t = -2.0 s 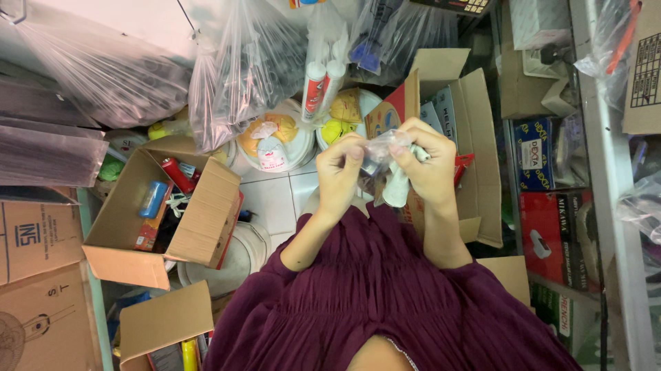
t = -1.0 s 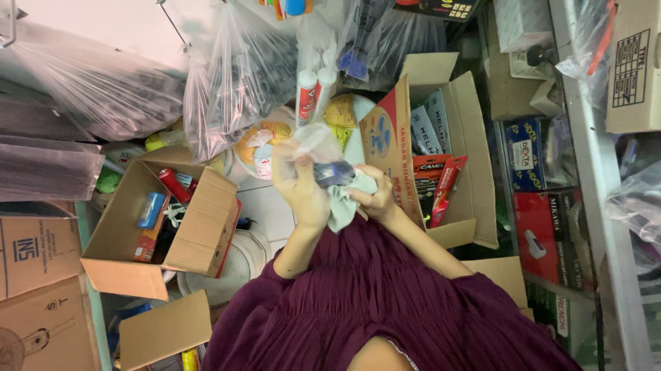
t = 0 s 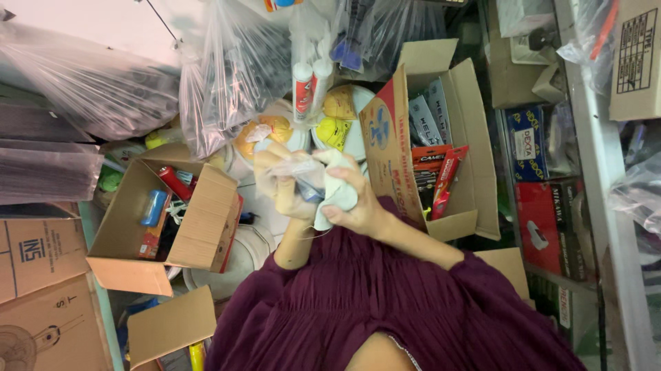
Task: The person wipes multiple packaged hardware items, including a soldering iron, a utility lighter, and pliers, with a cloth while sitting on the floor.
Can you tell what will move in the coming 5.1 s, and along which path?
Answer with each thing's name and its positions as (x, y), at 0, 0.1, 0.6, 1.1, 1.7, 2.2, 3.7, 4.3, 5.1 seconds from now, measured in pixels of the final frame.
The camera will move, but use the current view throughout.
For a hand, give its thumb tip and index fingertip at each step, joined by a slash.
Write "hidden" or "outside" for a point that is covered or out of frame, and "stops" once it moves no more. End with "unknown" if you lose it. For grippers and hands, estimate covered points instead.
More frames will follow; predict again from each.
pale green cloth: (337, 192) (331, 196) (347, 197) (342, 177) (404, 138) (330, 198) (391, 177) (408, 83) outside
bagged cable with blue plugs: (305, 185) (293, 188) (269, 194) (318, 183) (350, 177) (296, 178) (338, 144) (364, 91) outside
left hand: (283, 168)/(295, 165) (268, 170)/(277, 162) (172, 177)/(199, 180) (303, 169)/(306, 165) (327, 167)/(335, 156) (260, 153)/(262, 155) (275, 130)/(287, 120) (370, 82)/(370, 80) outside
right hand: (325, 214)/(333, 172) (315, 215)/(322, 183) (344, 208)/(344, 197) (337, 217)/(358, 178) (417, 175)/(436, 141) (323, 210)/(327, 202) (387, 151)/(384, 138) (408, 91)/(412, 56) outside

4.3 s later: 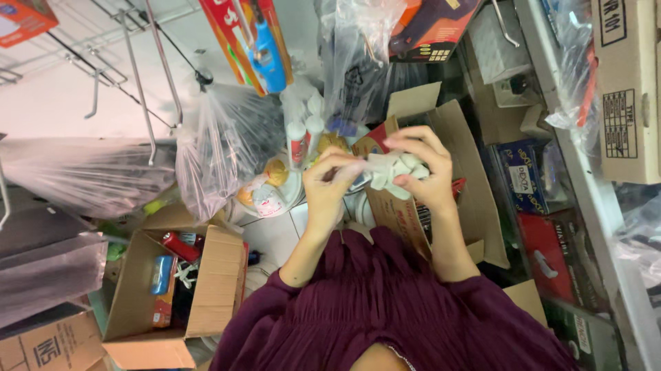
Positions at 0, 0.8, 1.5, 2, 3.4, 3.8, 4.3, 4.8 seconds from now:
pale green cloth: (395, 171) (415, 82) (409, 62) (403, 52) (438, 167) (444, 156) (423, 204) (374, 246)
bagged cable with blue plugs: (356, 175) (375, 86) (370, 73) (363, 79) (334, 106) stops
bagged coiled black cable: hidden hidden hidden hidden (407, 141) (451, 112) (413, 151) (353, 196)
left hand: (360, 168)/(360, 166) (380, 62)/(379, 56) (375, 40)/(372, 31) (356, 32)/(342, 14) (397, 155)/(402, 155) (401, 159)/(406, 153) (402, 168)/(401, 142) (360, 225)/(336, 193)
right hand: (396, 182)/(395, 145) (403, 56)/(405, 55) (395, 34)/(400, 33) (385, 17)/(394, 19) (404, 151)/(406, 148) (453, 125)/(448, 123) (419, 174)/(418, 163) (364, 212)/(363, 205)

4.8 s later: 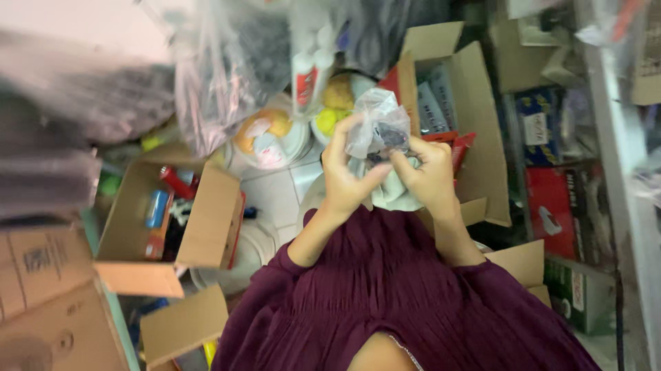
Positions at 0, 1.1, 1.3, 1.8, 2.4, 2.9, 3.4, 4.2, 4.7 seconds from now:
pale green cloth: (397, 190) (336, 189) (344, 201) (374, 183) (359, 191) (376, 143) (347, 166) (354, 160) (352, 169)
bagged coiled black cable: (380, 132) (304, 175) (310, 185) (308, 185) (354, 161) (335, 143) (273, 155) (283, 149) (315, 181)
left hand: (387, 163)/(362, 127) (271, 152)/(288, 158) (272, 151)/(278, 166) (239, 151)/(254, 173) (345, 154)/(342, 149) (353, 150)/(349, 136) (235, 157)/(239, 142) (236, 160)/(244, 130) (288, 169)/(300, 158)
right hand: (390, 152)/(389, 145) (331, 204)/(338, 167) (338, 207)/(350, 185) (370, 180)/(369, 163) (335, 184)/(340, 145) (367, 159)/(375, 132) (367, 169)/(355, 154) (363, 182)/(351, 175) (356, 208)/(357, 182)

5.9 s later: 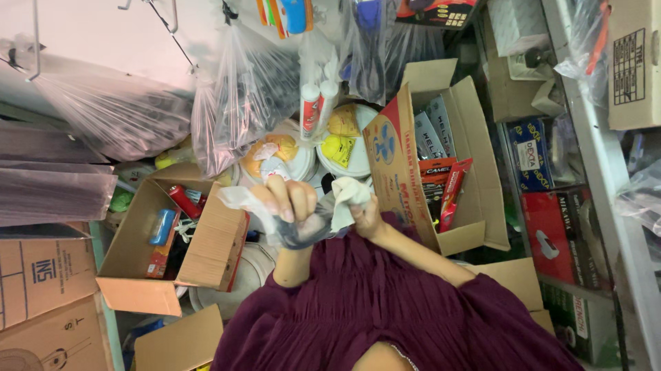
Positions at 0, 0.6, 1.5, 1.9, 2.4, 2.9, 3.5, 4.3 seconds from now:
pale green cloth: (348, 200) (376, 199) (386, 134) (413, 106) (428, 41) (444, 28) outside (465, 125)
bagged coiled black cable: (294, 222) (349, 189) (350, 139) (381, 95) (408, 1) outside outside outside
left hand: (264, 205)/(274, 209) (342, 184)/(344, 180) (346, 125)/(348, 120) (376, 64)/(378, 62) outside outside outside (385, 77)/(386, 75)
right hand: (350, 207)/(341, 200) (384, 191)/(368, 164) (389, 147)/(412, 113) (418, 91)/(410, 90) (414, 3)/outside outside outside (481, 96)/(478, 99)

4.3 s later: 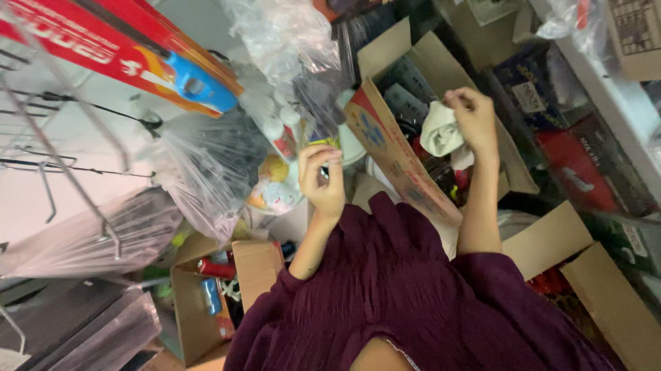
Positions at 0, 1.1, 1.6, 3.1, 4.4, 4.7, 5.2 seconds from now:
pale green cloth: (441, 131) (427, 133) (426, 127) (466, 102) (419, 75) (432, 189) (381, 218)
yellow and blue soldering iron pack: hidden hidden (423, 94) (322, 167) (356, 225) (328, 204) (360, 189)
left hand: (335, 154)/(335, 154) (382, 126)/(385, 122) (377, 127)/(380, 122) (277, 256)/(266, 222) (275, 292)/(246, 272) (270, 300)/(241, 274) (284, 285)/(261, 258)
right hand: (446, 96)/(444, 97) (387, 119)/(389, 117) (429, 106)/(430, 97) (529, 88)/(516, 57) (444, 77)/(443, 83) (415, 188)/(432, 177) (365, 210)/(390, 216)

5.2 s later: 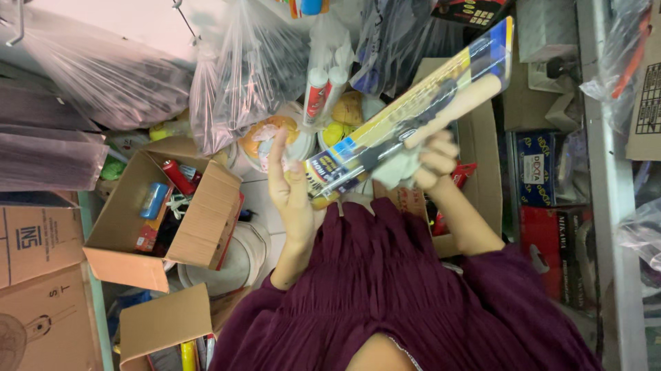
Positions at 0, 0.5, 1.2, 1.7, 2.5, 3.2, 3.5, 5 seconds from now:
pale green cloth: (399, 167) (512, 128) (438, 156) (362, 199) (438, 80) (371, 169) (386, 169) (280, 88)
yellow and blue soldering iron pack: (411, 113) (392, 135) (392, 140) (365, 102) (408, 135) (344, 111) (315, 128) (227, 107)
left hand: (293, 163)/(282, 133) (265, 164)/(245, 133) (255, 137)/(231, 109) (346, 130)/(351, 107) (401, 184)/(392, 140) (344, 157)/(333, 127) (313, 160)/(306, 133) (244, 156)/(183, 112)
right hand: (386, 156)/(410, 165) (571, 113)/(553, 82) (480, 149)/(480, 106) (372, 221)/(367, 207) (423, 125)/(427, 104) (363, 188)/(368, 173) (387, 181)/(388, 169) (254, 102)/(284, 70)

